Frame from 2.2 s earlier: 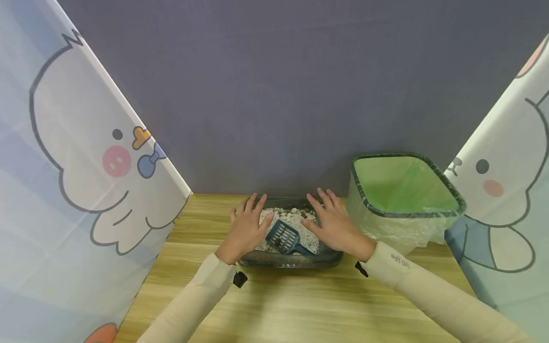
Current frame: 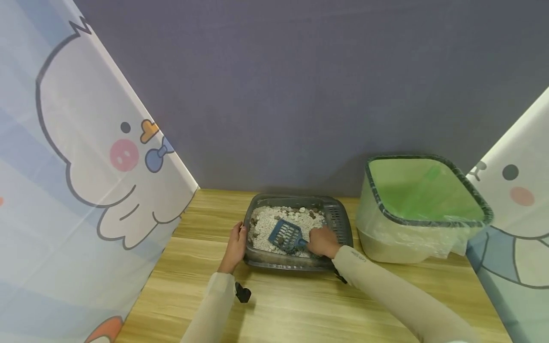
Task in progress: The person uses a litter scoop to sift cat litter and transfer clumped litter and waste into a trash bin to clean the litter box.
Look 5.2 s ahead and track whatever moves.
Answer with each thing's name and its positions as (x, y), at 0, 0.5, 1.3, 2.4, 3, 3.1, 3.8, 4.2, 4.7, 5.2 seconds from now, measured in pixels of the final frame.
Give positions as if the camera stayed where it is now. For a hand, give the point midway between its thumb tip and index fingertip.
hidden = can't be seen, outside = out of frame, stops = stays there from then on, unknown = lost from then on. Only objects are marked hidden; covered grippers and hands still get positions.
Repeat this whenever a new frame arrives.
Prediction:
blue slotted litter scoop: (289, 238) (297, 221) (312, 243) (289, 241) (285, 229) (286, 224) (291, 210) (290, 211) (289, 220) (297, 226)
right hand: (312, 250) (314, 224) (322, 243) (298, 248) (304, 241) (307, 238) (313, 231) (313, 230) (314, 232) (320, 237)

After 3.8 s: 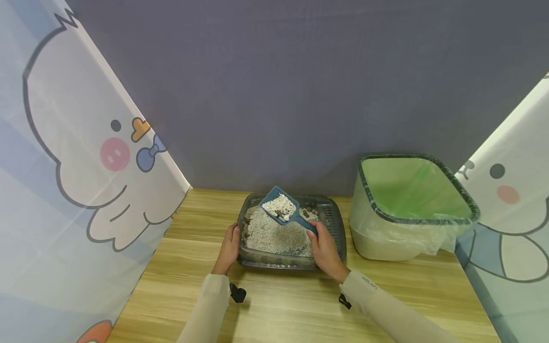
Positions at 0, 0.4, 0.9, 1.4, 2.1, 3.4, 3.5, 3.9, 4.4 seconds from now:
blue slotted litter scoop: (286, 210) (284, 210) (284, 219) (292, 225) (291, 223) (328, 179) (341, 173) (416, 165) (433, 171)
right hand: (307, 229) (308, 229) (308, 231) (314, 236) (316, 236) (366, 196) (380, 192) (458, 184) (482, 182)

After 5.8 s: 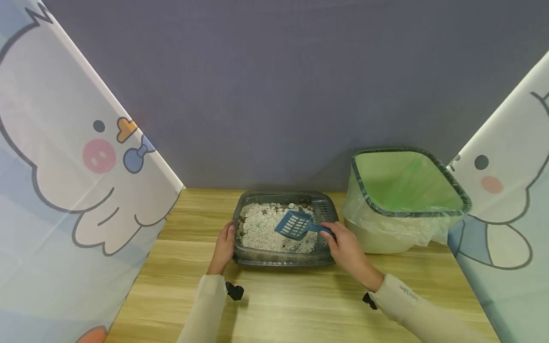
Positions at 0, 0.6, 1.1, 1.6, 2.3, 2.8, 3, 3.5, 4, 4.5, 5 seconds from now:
blue slotted litter scoop: (298, 226) (300, 223) (295, 216) (293, 215) (275, 215) (269, 215) (271, 213) (275, 207) (278, 209) (283, 204) (281, 209)
right hand: (322, 232) (316, 226) (310, 223) (306, 221) (287, 222) (283, 222) (289, 221) (298, 220) (302, 222) (307, 219) (307, 229)

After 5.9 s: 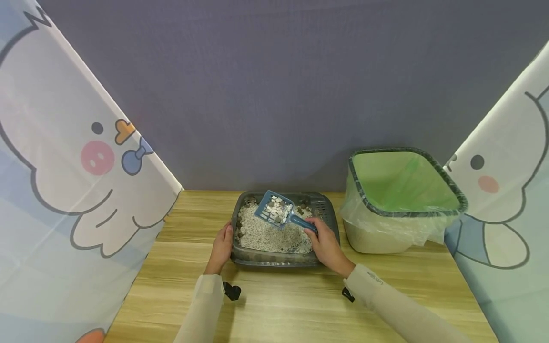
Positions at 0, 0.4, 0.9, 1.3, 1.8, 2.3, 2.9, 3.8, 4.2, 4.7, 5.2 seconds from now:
blue slotted litter scoop: (280, 212) (278, 202) (316, 170) (386, 159) (423, 173) (420, 163) (296, 210) (276, 237) (273, 236) (262, 233) (261, 234)
right hand: (305, 229) (307, 219) (353, 188) (428, 175) (464, 180) (463, 177) (329, 218) (291, 241) (286, 242) (273, 238) (275, 237)

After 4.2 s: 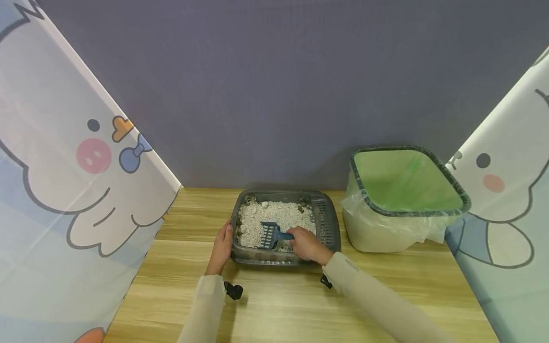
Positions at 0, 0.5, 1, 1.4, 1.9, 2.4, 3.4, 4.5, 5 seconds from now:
blue slotted litter scoop: (274, 235) (262, 232) (261, 233) (258, 226) (272, 212) (277, 208) (283, 204) (284, 208) (283, 202)
right hand: (287, 241) (274, 237) (276, 236) (278, 233) (295, 228) (302, 226) (307, 222) (313, 223) (313, 219)

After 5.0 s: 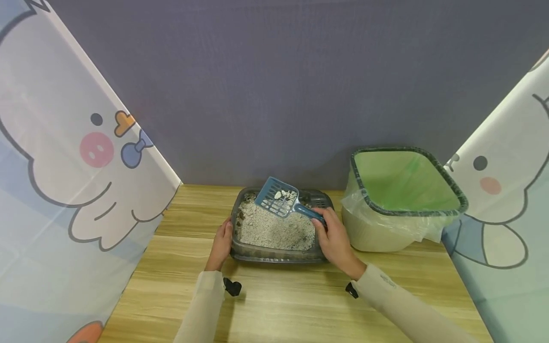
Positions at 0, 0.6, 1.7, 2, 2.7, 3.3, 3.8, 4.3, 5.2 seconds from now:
blue slotted litter scoop: (284, 200) (332, 162) (433, 171) (406, 166) (290, 231) (292, 237) (299, 235) (285, 238) (265, 238)
right hand: (313, 217) (373, 181) (489, 188) (454, 193) (306, 234) (305, 234) (310, 229) (300, 239) (276, 243)

